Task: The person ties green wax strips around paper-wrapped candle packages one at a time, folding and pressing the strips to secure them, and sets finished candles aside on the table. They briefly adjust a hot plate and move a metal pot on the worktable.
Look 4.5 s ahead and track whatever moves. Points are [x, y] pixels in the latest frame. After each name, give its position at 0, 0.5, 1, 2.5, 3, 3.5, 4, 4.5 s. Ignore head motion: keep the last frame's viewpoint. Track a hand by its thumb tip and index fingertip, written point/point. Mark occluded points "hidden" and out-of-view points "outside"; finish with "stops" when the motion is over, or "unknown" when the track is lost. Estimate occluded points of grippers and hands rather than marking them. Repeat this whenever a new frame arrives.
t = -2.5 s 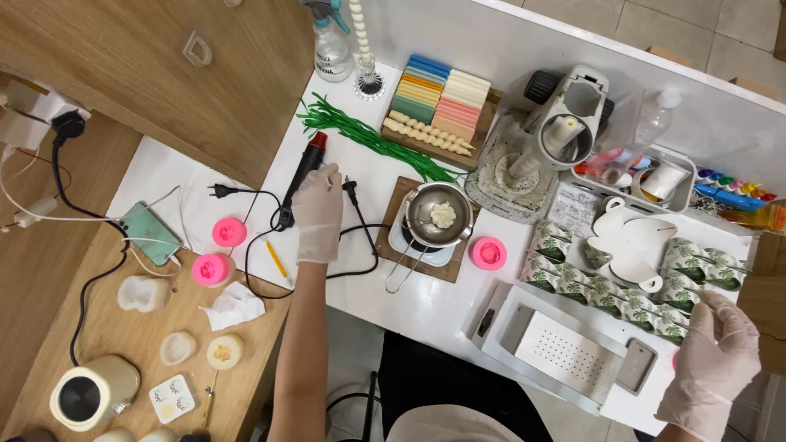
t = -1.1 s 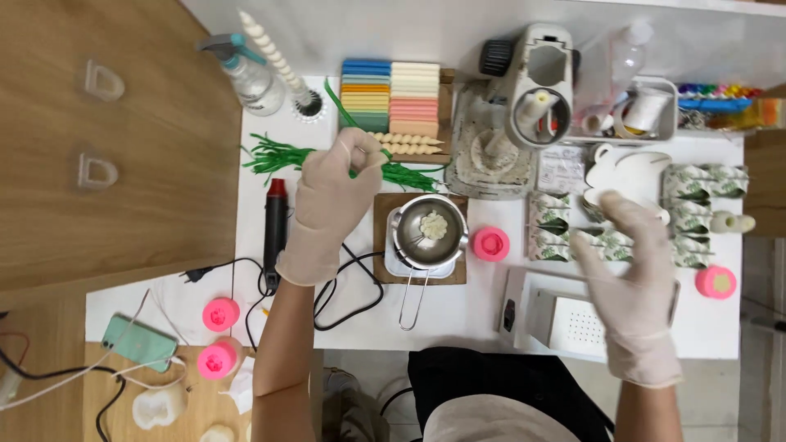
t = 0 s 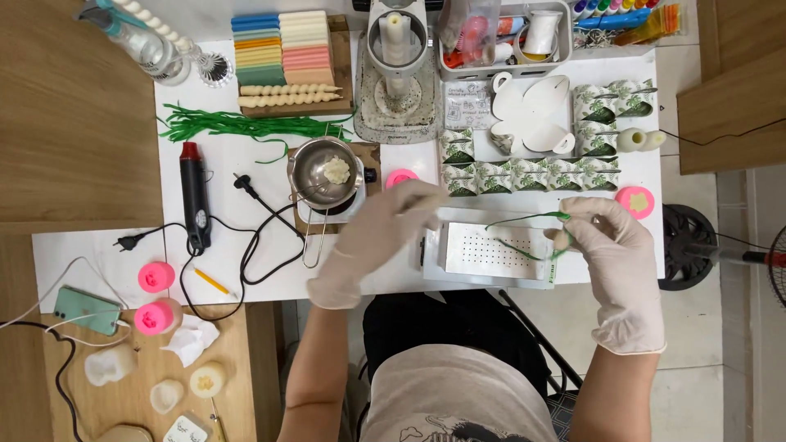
green ribbon strip: [540, 221] [538, 223] [540, 234] [583, 271] [537, 314] [534, 304] [564, 300] [562, 305]
leaf-print paper candle package: [457, 146] [457, 146] [457, 146] [510, 248] [498, 261] stops
left hand: [435, 209]/[444, 195] [505, 223]/[529, 243] [531, 202]/[547, 207] [506, 248]/[507, 240] [471, 281]/[465, 214] [468, 278]/[462, 220] [457, 295]/[449, 234] [568, 294]/[577, 307]
right hand: [567, 223]/[568, 210] [557, 232]/[557, 211] [543, 260]/[552, 224] [590, 275]/[586, 275] [556, 278]/[550, 279] [557, 270]/[548, 269] [599, 270]/[591, 270] [568, 313]/[552, 304]

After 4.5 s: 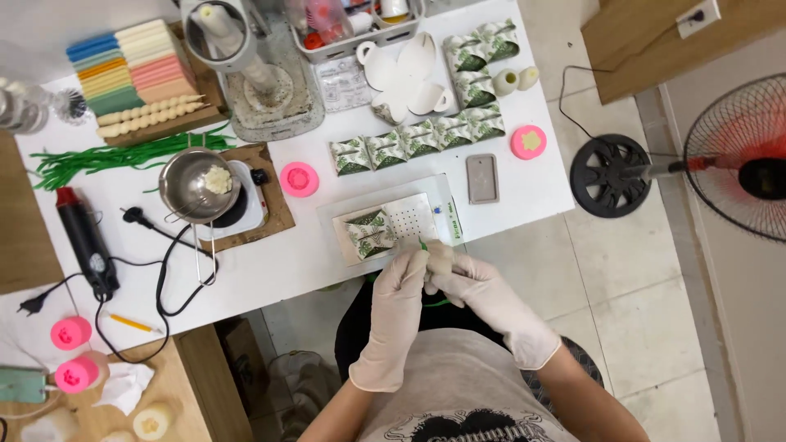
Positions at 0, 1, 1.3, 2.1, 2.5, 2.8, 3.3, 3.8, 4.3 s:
green ribbon strip: [427, 273] [428, 265] [398, 282] [117, 386] [27, 434] outside [250, 369] [417, 289] [375, 231]
small gray rectangular tray: [481, 178] [457, 221] [422, 233] outside outside outside hidden hidden hidden
left hand: [423, 260]/[436, 271] [462, 242]/[452, 251] [424, 256]/[418, 283] [96, 431]/[135, 405] outside/[46, 426] outside [273, 352]/[273, 312] [397, 311]/[393, 292] [342, 232]/[355, 207]
right hand: [438, 278]/[428, 274] [487, 242]/[495, 235] [470, 252]/[456, 224] outside outside outside [285, 278]/[277, 273] [419, 257]/[409, 249] [383, 240]/[388, 220]

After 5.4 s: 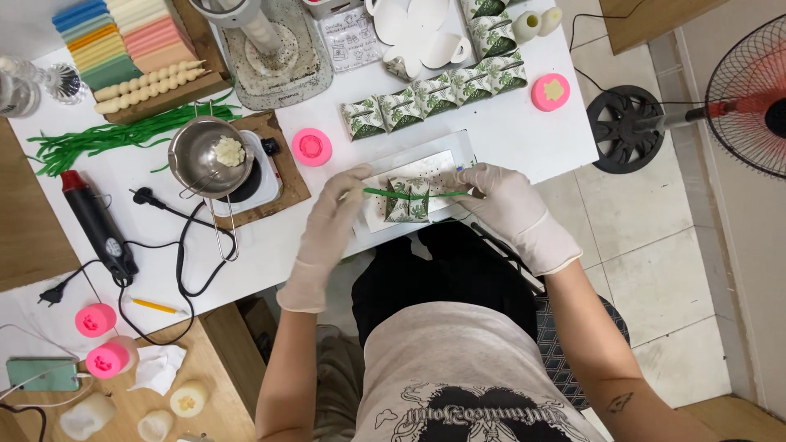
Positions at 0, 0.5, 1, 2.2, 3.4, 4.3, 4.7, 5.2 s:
green ribbon strip: [415, 195] [423, 201] [433, 192] [434, 201] hidden [406, 193] [403, 198] [380, 202]
leaf-print paper candle package: [408, 200] [408, 200] [408, 200] [423, 217] [414, 186] [405, 188] [399, 186] [399, 186]
left hand: [357, 193]/[358, 189] [343, 181]/[358, 179] [406, 185]/[408, 176] [429, 208]/[436, 195] [408, 234]/[415, 214] [356, 243]/[359, 242] [450, 332]/[420, 301] [425, 313]/[384, 314]
right hand: [454, 199]/[443, 179] [480, 196]/[473, 182] [448, 193]/[449, 177] [450, 177]/[448, 176] [411, 186]/[413, 195] [454, 140]/[463, 155] [458, 134]/[469, 100] [426, 174]/[421, 150]

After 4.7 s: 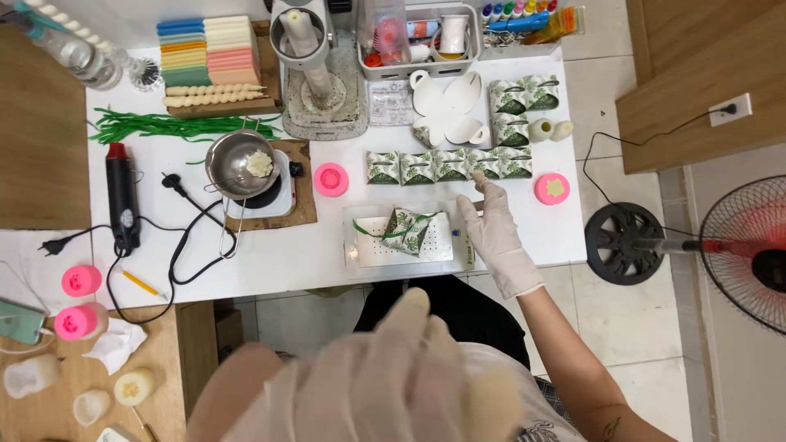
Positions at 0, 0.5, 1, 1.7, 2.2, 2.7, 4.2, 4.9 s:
green ribbon strip: [393, 233] [375, 232] [399, 242] [409, 243] [408, 239] [405, 229] [403, 221] [403, 220]
left hand: [405, 351]/[388, 322] [387, 326]/[355, 323] [393, 261]/[382, 234] [386, 236]/[395, 236] [396, 229]/[382, 222] [395, 228]/[401, 223] [411, 257]/[417, 242] [397, 232]/[399, 227]
right hand: [463, 201]/[477, 176] [427, 228]/[427, 207] [419, 240]/[415, 223] [422, 236]/[420, 232] [419, 238]/[416, 231] [424, 228]/[420, 224] [418, 232]/[409, 226] [409, 225]/[410, 226]

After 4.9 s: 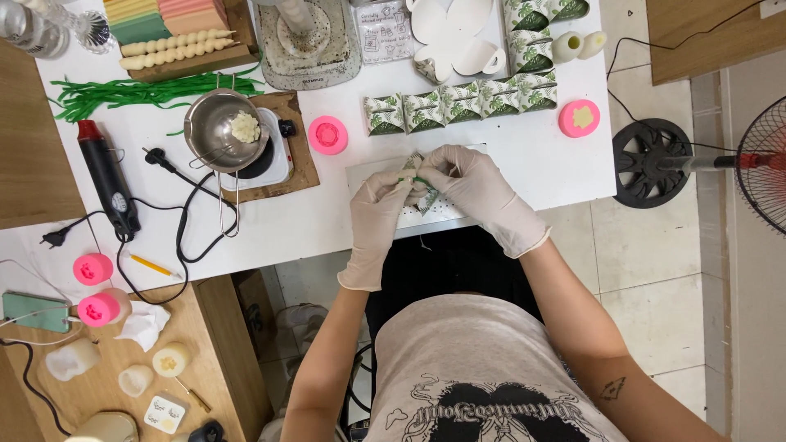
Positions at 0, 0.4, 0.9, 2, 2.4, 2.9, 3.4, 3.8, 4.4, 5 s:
green ribbon strip: [420, 183] [428, 187] hidden [422, 183] [413, 173] [417, 187] [420, 182] [425, 185] [423, 184] [569, 150]
leaf-print paper candle package: [420, 184] [416, 177] [419, 179] [427, 191] [420, 194] [421, 194] [422, 188] [423, 185] [424, 186] [538, 159]
left hand: [407, 183]/[409, 176] [422, 190]/[417, 180] [408, 180]/[412, 174] [407, 183]/[401, 169] [405, 174]/[399, 162] [407, 185]/[406, 173] [411, 193]/[410, 189] [400, 192]/[399, 186] [404, 197]/[375, 152] [364, 201]/[348, 140]
right hand: [421, 175]/[422, 175] [427, 173]/[442, 168] [431, 187]/[435, 178] [418, 199]/[424, 176] [432, 178]/[424, 166] [429, 177]/[431, 170] [438, 184]/[440, 177] [448, 187]/[452, 180] [434, 206]/[438, 159] [553, 169]/[563, 167]

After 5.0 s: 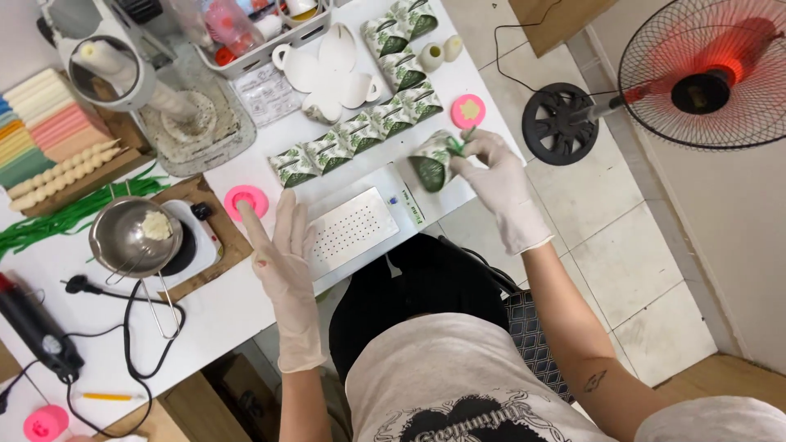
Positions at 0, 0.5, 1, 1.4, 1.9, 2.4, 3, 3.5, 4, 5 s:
green ribbon strip: [457, 146] [516, 143] [515, 144] [527, 156] stops
leaf-print paper candle package: [435, 162] [503, 156] [502, 157] [511, 165] stops
leaf-print paper candle package: [292, 166] [292, 166] [292, 166] [292, 166] [296, 168] [309, 201] [348, 231] stops
left hand: [258, 257]/[243, 202] [276, 260]/[238, 206] [274, 263]/[235, 217] [275, 256]/[295, 248] [246, 317]/[249, 297] [257, 278]/[262, 264] [280, 263]/[280, 249] [88, 279]/[67, 271] [117, 228]/[116, 230] [198, 229]/[186, 209]
right hand: [452, 166]/[459, 162] [514, 154]/[522, 152] [514, 150]/[540, 121] [371, 149]/[366, 135] [297, 162]/[298, 157] [314, 203]/[301, 194] [358, 237]/[348, 215] [321, 197]/[318, 186] [304, 204]/[298, 185] [208, 178]/[179, 124]

